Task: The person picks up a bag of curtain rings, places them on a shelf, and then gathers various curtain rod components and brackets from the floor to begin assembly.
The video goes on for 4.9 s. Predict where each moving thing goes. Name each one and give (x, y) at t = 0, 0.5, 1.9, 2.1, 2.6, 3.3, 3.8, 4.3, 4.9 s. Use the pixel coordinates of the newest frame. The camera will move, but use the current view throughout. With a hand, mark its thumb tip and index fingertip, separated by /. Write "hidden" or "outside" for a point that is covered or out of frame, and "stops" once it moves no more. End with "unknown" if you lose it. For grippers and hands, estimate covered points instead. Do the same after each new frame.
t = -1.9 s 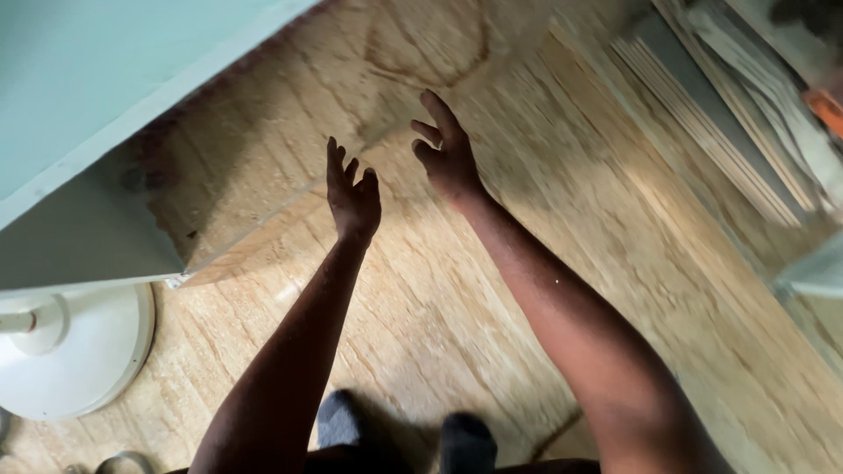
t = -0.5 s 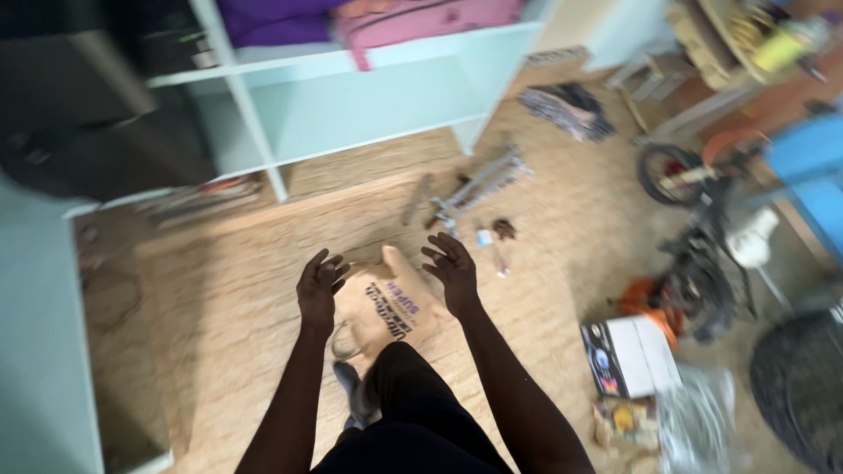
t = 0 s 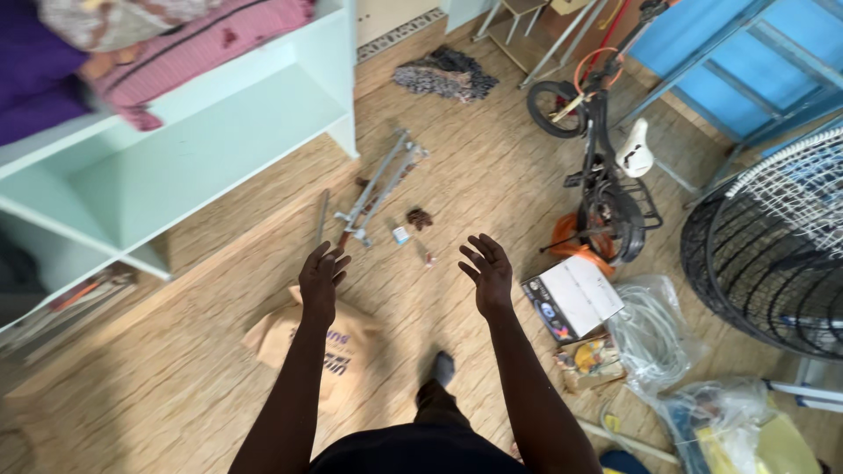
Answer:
rusty brown chain bundle: (419, 217) (419, 217) (426, 214) (427, 215) (438, 197) (453, 143) (393, 221) (345, 386) (236, 460)
left hand: (329, 259)/(328, 244) (381, 207)/(379, 199) (415, 207)/(410, 210) (418, 209)/(417, 217) (429, 192)/(433, 194) (429, 134)/(423, 127) (364, 241)/(356, 232) (319, 427)/(307, 426) outside
right hand: (474, 254)/(480, 236) (488, 193)/(490, 179) (445, 212)/(436, 215) (442, 212)/(431, 216) (447, 193)/(439, 196) (455, 129)/(451, 136) (391, 186)/(384, 208) (333, 350)/(331, 365) (223, 418)/(214, 442)

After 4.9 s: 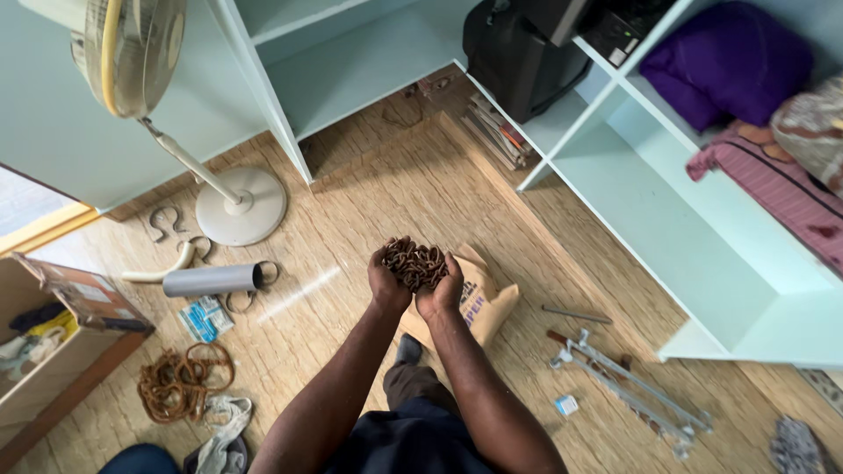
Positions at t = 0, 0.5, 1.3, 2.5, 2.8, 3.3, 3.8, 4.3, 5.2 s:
rusty brown chain bundle: (414, 263) (407, 184) (431, 132) (428, 123) (425, 116) (424, 117) (413, 110) stops
left hand: (383, 248)/(394, 237) (384, 153)/(394, 147) (420, 99)/(428, 98) (410, 109)/(421, 106) (406, 108)/(408, 110) (419, 128)/(413, 114) (408, 124)/(405, 118) (430, 121)/(433, 118) (436, 119)/(445, 122)
right hand: (450, 254)/(432, 247) (436, 172)/(423, 164) (452, 124)/(447, 115) (443, 110)/(437, 108) (444, 107)/(446, 104) (430, 119)/(435, 117) (437, 118)/(440, 112) (453, 121)/(454, 115) (463, 147)/(470, 143)

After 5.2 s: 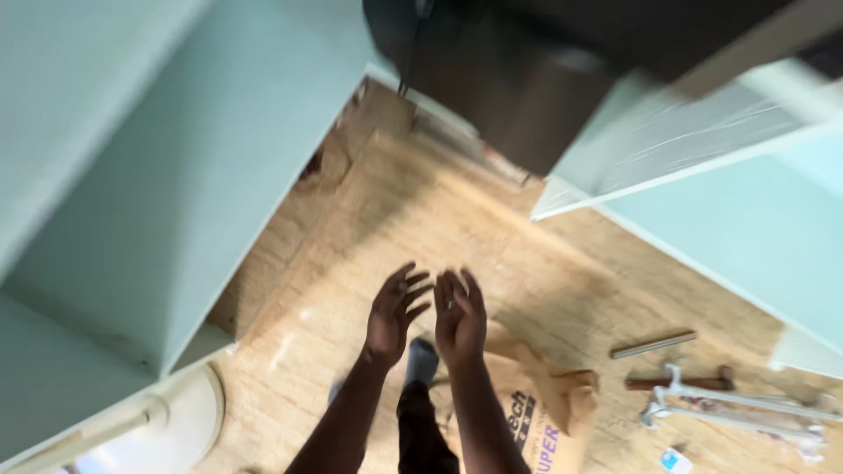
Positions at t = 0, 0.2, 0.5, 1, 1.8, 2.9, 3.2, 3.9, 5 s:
silver rod with plastic-wrapped end bracket: (738, 424) (738, 424) (738, 424) (738, 424) (738, 424) (738, 424) (738, 424) (698, 418) (708, 403)
left hand: (399, 286)/(412, 265) (423, 374)/(434, 347) (479, 468)/(493, 439) outside outside outside (686, 450)/(672, 435) (638, 401)/(634, 404) (653, 393)/(629, 390)
right hand: (460, 294)/(465, 272) (505, 400)/(510, 370) outside outside outside outside outside/(782, 468) (727, 407)/(718, 405) (750, 405)/(741, 403)

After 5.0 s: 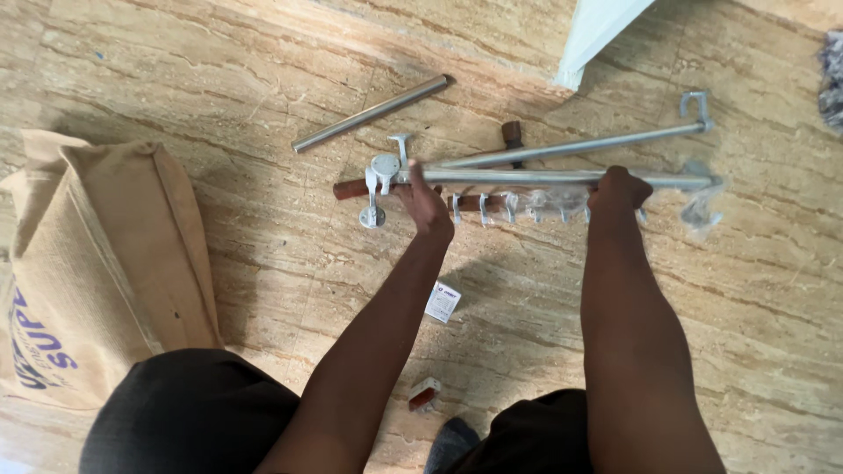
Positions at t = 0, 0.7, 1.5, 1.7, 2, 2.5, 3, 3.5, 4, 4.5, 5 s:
silver rod with plastic-wrapped end bracket: (547, 176) (557, 171) (559, 169) (557, 169) (572, 159) (561, 171) (529, 153) (503, 146) (497, 192) outside hidden
left hand: (410, 165)/(399, 184) (402, 147)/(427, 128) (408, 149)/(419, 163) (412, 148)/(428, 158) (430, 145)/(436, 146) (423, 178)/(396, 143) (408, 166)/(409, 171) (386, 161)/(381, 162) (314, 214)/(297, 203) unknown
right hand: (627, 167)/(619, 172) (633, 182)/(635, 186) (629, 167)/(623, 162) (627, 171)/(630, 182) (632, 161)/(626, 160) (635, 171)/(647, 188) (626, 138)/(635, 136) (666, 124)/(651, 111) (744, 166)/(759, 143) unknown

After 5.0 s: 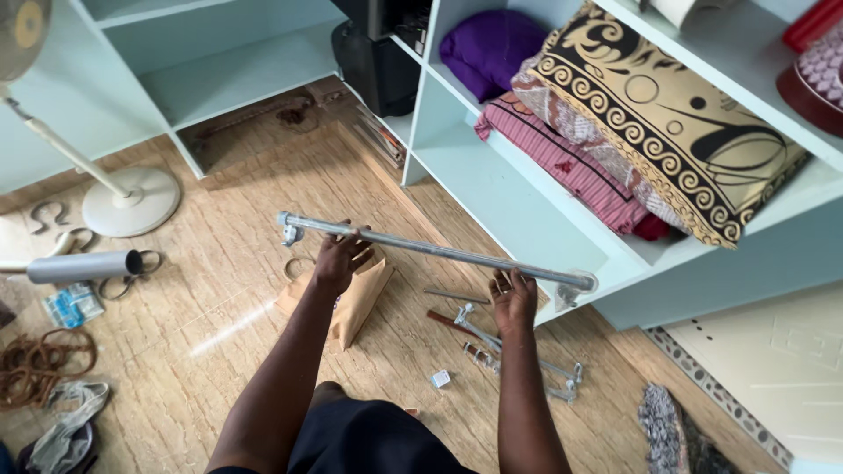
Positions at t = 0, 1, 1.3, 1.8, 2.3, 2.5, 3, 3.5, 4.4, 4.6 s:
silver rod with plastic-wrapped end bracket: (437, 250) (250, 179) (253, 150) (277, 110) (286, 113) (283, 122) (283, 107) (258, 92) (311, 75) (313, 77)
left hand: (353, 233)/(349, 222) (201, 182)/(209, 183) (207, 155)/(216, 157) (236, 116)/(242, 116) (251, 120)/(256, 120) (254, 130)/(256, 130) (252, 115)/(257, 117) (232, 105)/(234, 106) (226, 122)/(231, 124) (223, 126)/(228, 128)
right hand: (515, 271)/(517, 268) (300, 177)/(321, 168) (296, 146)/(315, 141) (307, 108)/(323, 106) (314, 111)/(327, 109) (310, 117)/(321, 115) (307, 100)/(315, 96) (277, 78)/(281, 76) (269, 93)/(268, 96) (269, 96)/(269, 98)

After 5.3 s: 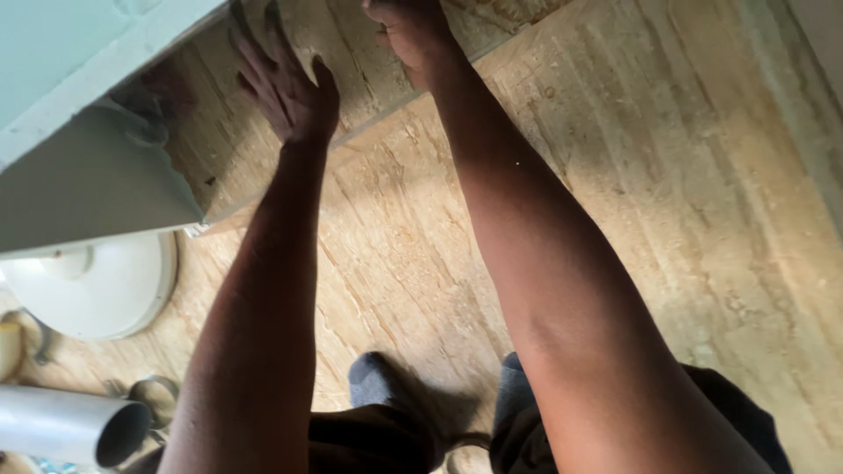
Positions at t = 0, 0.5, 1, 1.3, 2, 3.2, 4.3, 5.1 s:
left hand: (306, 63)/(265, 11) (317, 78)/(272, 18) (300, 26)/outside (299, 77)/(236, 16) (370, 103)/(321, 57) (340, 255)/(382, 134) unknown
right hand: (362, 3)/outside outside (342, 23)/outside (340, 13)/outside (391, 54)/outside unknown

